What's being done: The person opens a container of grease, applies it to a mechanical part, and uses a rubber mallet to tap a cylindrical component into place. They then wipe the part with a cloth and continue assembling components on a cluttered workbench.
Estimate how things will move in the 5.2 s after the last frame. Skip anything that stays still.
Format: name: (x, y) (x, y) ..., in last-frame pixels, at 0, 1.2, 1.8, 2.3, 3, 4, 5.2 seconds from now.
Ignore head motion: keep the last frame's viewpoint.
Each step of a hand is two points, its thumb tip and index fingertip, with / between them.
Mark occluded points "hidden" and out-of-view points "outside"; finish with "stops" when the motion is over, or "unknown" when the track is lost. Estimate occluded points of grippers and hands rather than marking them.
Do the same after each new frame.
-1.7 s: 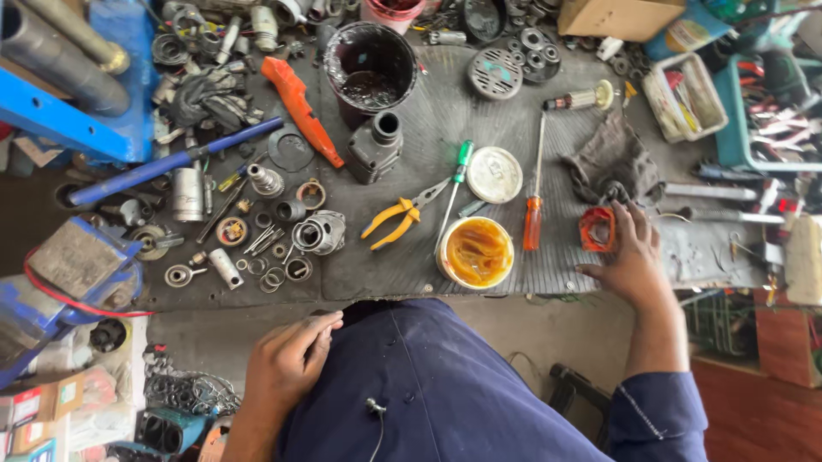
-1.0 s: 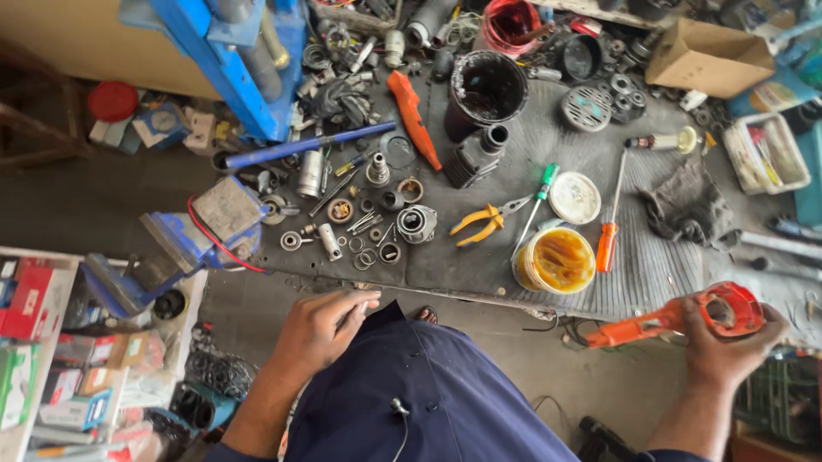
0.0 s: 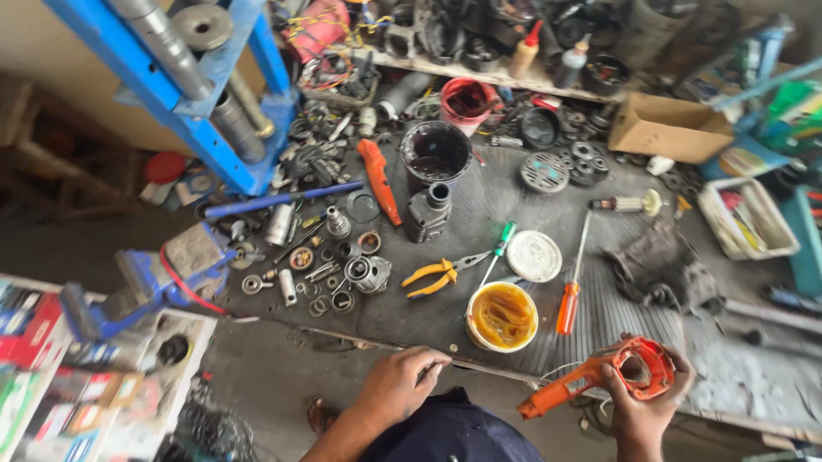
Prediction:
orange power tool housing: (627, 372) (582, 361) (575, 362) (568, 364) (562, 355) (577, 359) (586, 382)
black plastic ring insert: (710, 305) (694, 302) (698, 265) (591, 367) (600, 354) (588, 358) (593, 379)
left hand: (442, 369)/(446, 360) (674, 329)/(682, 308) (691, 273)/(697, 264) (574, 397)/(579, 351) (575, 375)/(580, 350) (573, 356)/(557, 320) (574, 384)/(570, 357)
right hand: (606, 367)/(660, 350) (557, 373)/(600, 330) (550, 375)/(593, 331) (536, 390)/(588, 333) (542, 375)/(574, 319) (603, 377)/(578, 322) (555, 391)/(597, 342)

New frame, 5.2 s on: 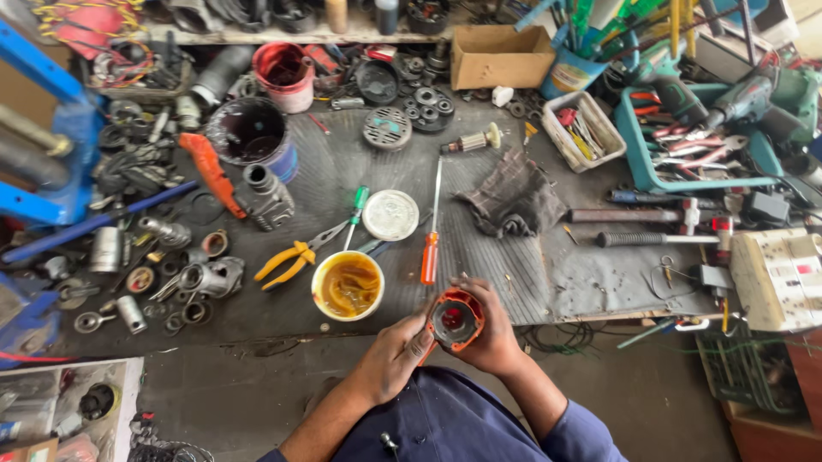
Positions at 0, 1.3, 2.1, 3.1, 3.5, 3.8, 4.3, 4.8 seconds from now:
orange power tool housing: (455, 323) (32, 348) outside outside outside outside outside outside
black plastic ring insert: (453, 320) (22, 325) outside outside outside outside outside outside
left hand: (427, 331)/(439, 303) (60, 375)/(94, 366) (64, 362)/(78, 342) outside outside/(25, 379) outside outside outside/(52, 400)
right hand: (438, 338)/(460, 283) (141, 407)/(155, 398) outside outside outside outside outside outside

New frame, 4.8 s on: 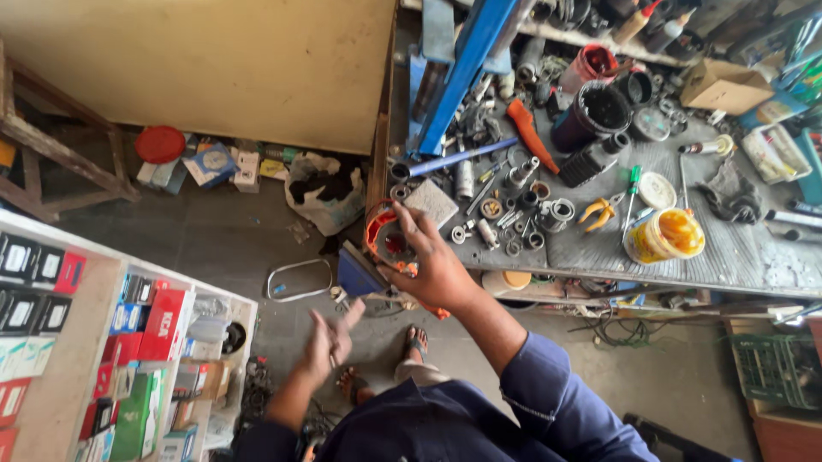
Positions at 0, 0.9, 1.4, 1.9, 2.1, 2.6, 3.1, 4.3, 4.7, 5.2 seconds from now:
orange power tool housing: (394, 240) (395, 243) (391, 245) (391, 244) (394, 243) (394, 243) (392, 245) (363, 245) stops
black plastic ring insert: (394, 240) (394, 241) (391, 243) (390, 240) (392, 238) (392, 238) (393, 239) (366, 246) hidden hidden
metal vise handle: (339, 305) (371, 319) (339, 298) (322, 270) (325, 292) hidden hidden hidden hidden hidden
left hand: (308, 293)/(370, 303) (316, 350)/(341, 382) (332, 280)/(375, 288) (289, 234)/(317, 251) (289, 242)/(288, 245) (378, 233)/(367, 195) (375, 225)/(365, 202) (471, 286)/(501, 275) (536, 285)/(554, 247) (529, 273)/(523, 227)
right hand: (384, 270)/(395, 201) (381, 273)/(395, 203) (380, 276)/(394, 202) (379, 285)/(403, 201) (384, 300)/(400, 244) (388, 276)/(400, 229) (406, 305)/(422, 277) (579, 317)/(602, 302) (719, 245)/(753, 238) (720, 184)/(734, 170)

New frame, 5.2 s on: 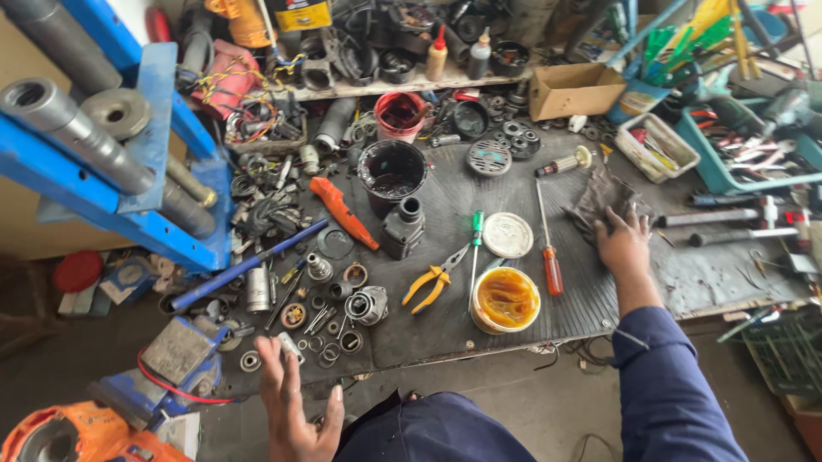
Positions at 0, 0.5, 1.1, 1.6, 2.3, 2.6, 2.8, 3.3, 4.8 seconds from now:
dark grey rag: (604, 205) (682, 277) (467, 356) (463, 383) (442, 389) (459, 383) stops
left hand: (338, 388)/(289, 350) (388, 378)/(352, 320) outside/(509, 351) (505, 439)/(484, 359) (453, 383)/(433, 337) (406, 410)/(402, 319) (405, 403)/(408, 356) (384, 399)/(387, 362) unknown
right hand: (583, 205)/(599, 184) (717, 254)/(730, 262) (466, 391)/(472, 372) (498, 374)/(445, 350) (459, 434)/(469, 401) (632, 291)/(630, 297) (637, 287)/(658, 280) (518, 380)/(528, 373) (434, 387)/(433, 383)

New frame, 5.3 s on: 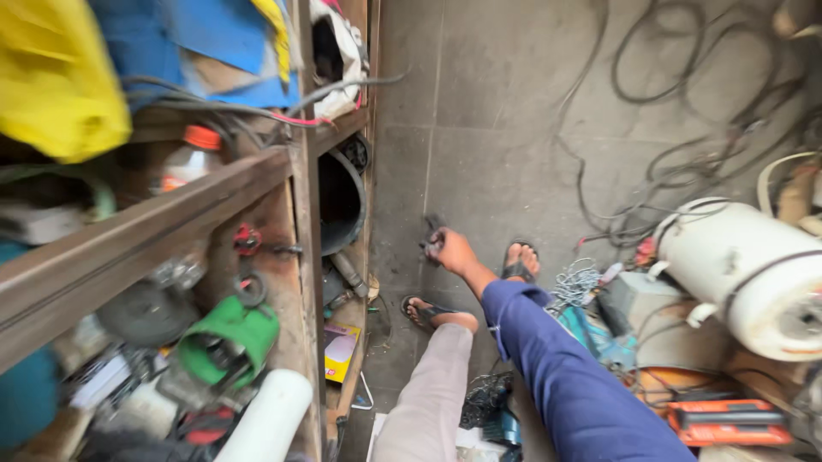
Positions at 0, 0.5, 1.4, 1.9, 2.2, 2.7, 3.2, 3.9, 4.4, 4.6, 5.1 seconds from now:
dark grey rag: (433, 239) (444, 397) hidden hidden hidden hidden hidden hidden hidden hidden hidden
right hand: (414, 245)/(421, 234) (454, 446)/(425, 381) unknown

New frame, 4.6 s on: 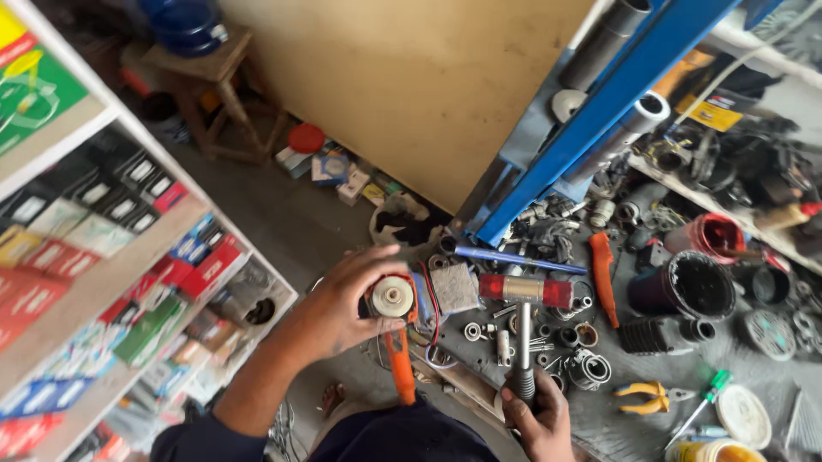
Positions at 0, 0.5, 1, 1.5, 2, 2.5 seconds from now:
red-faced mallet with black grip: (524, 334) (477, 370) (467, 360) (485, 363) (456, 358) (462, 358)
left hand: (400, 330)/(399, 260) (399, 337)/(408, 289) stops
right hand: (506, 394)/(510, 381) (492, 424)/(500, 399) (507, 425)/(523, 385) (511, 426)/(525, 388) (498, 425)/(514, 387) (499, 430)/(516, 396)

